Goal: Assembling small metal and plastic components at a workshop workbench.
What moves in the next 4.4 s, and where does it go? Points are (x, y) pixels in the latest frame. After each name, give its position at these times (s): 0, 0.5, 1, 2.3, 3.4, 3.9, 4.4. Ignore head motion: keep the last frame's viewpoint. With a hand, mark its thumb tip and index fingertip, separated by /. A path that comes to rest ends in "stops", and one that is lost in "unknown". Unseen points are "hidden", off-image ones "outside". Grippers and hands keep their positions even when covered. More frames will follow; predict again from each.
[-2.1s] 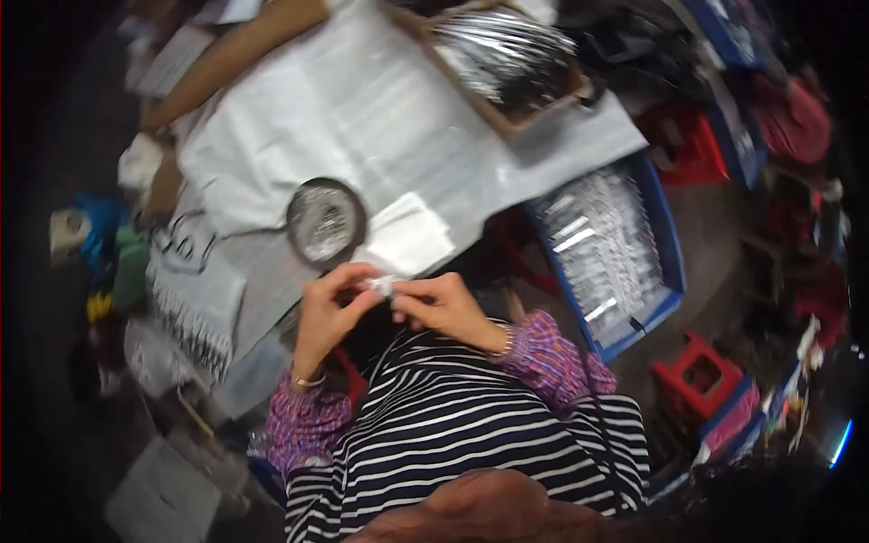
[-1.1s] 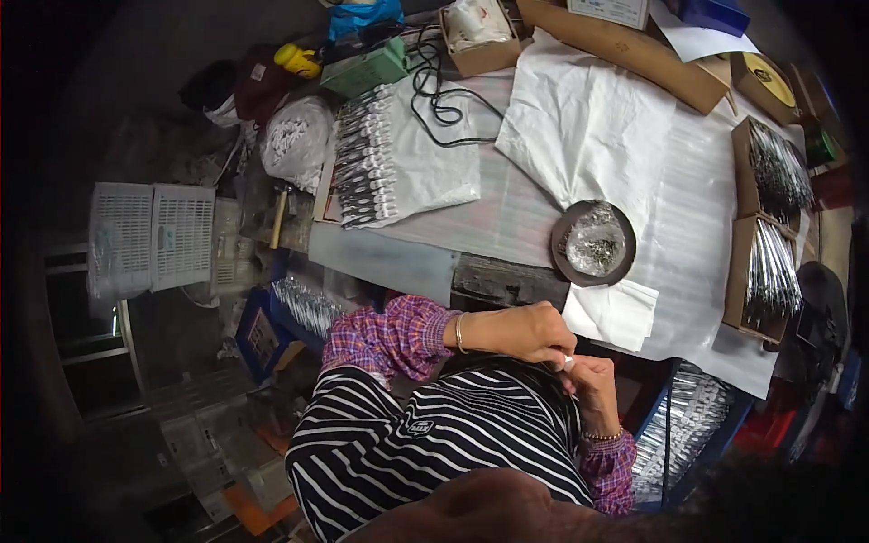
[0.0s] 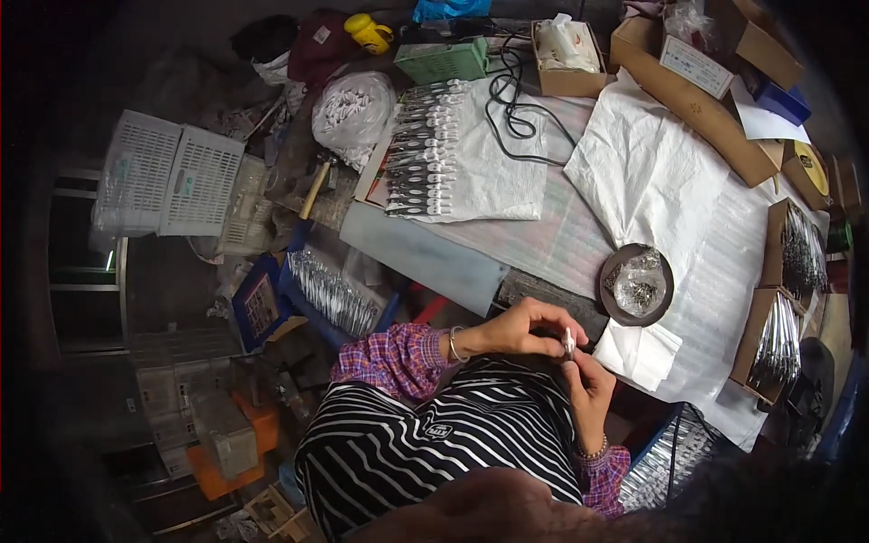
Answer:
metal tool with white plastic end: (568, 343) (425, 184) hidden hidden hidden hidden hidden
slim silver metal strip: hidden hidden hidden hidden hidden (797, 391) (588, 431)
left hand: (561, 350)/(573, 338) (428, 191)/(431, 177) (432, 188)/(438, 175) (505, 242)/(516, 239) (528, 264)/(540, 262) (543, 279)/(555, 276) (583, 396)/(609, 395)
right hand: (571, 362)/(568, 351) (574, 373)/(568, 355) (593, 422)/(590, 411) (781, 331)/(790, 343) (778, 331)/(787, 332) (792, 407)/(782, 411) (587, 447)/(582, 448)

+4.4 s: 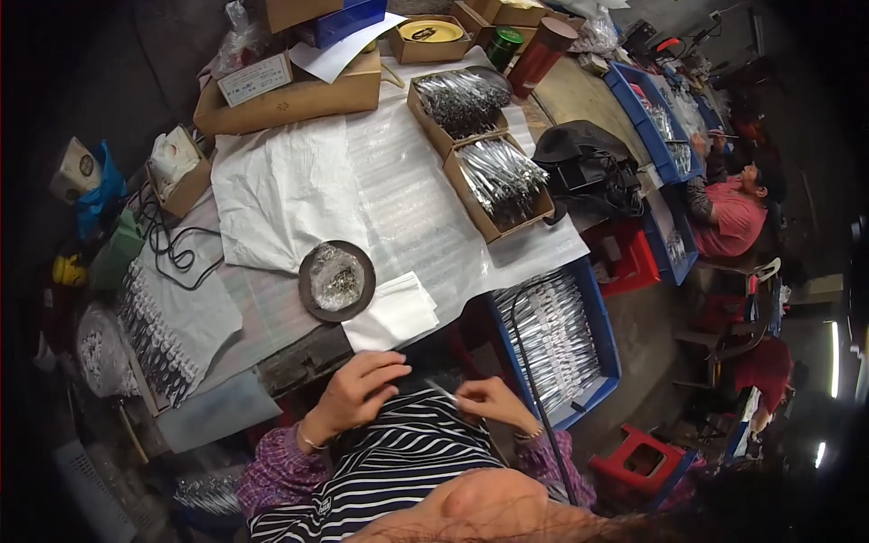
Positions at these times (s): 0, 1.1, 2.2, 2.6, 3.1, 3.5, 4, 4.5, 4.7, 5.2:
slim silver metal strip: (447, 394) (396, 338) (396, 341) (396, 345) (381, 368) (371, 384) (369, 381) (367, 383) (360, 383) (358, 377)
thin shiny metal blade: hidden hidden hidden hidden hidden hidden hidden hidden (210, 472) (302, 393)
left hand: (393, 388)/(404, 368) (375, 360)/(386, 345) (386, 364)/(392, 346) (387, 367)/(392, 347) (395, 400)/(395, 386) (248, 462)/(243, 458) (260, 477)/(251, 471) (245, 476)/(241, 475) (215, 471)/(213, 465) (307, 400)/(308, 394)
right hand: (460, 403)/(460, 406) (391, 345)/(392, 346) (397, 347)/(399, 343) (400, 346)/(401, 362) (395, 377)/(393, 384) (373, 385)/(371, 392) (371, 385)/(369, 387) (370, 388)/(364, 388) (364, 388)/(358, 388) (358, 382)/(348, 380)

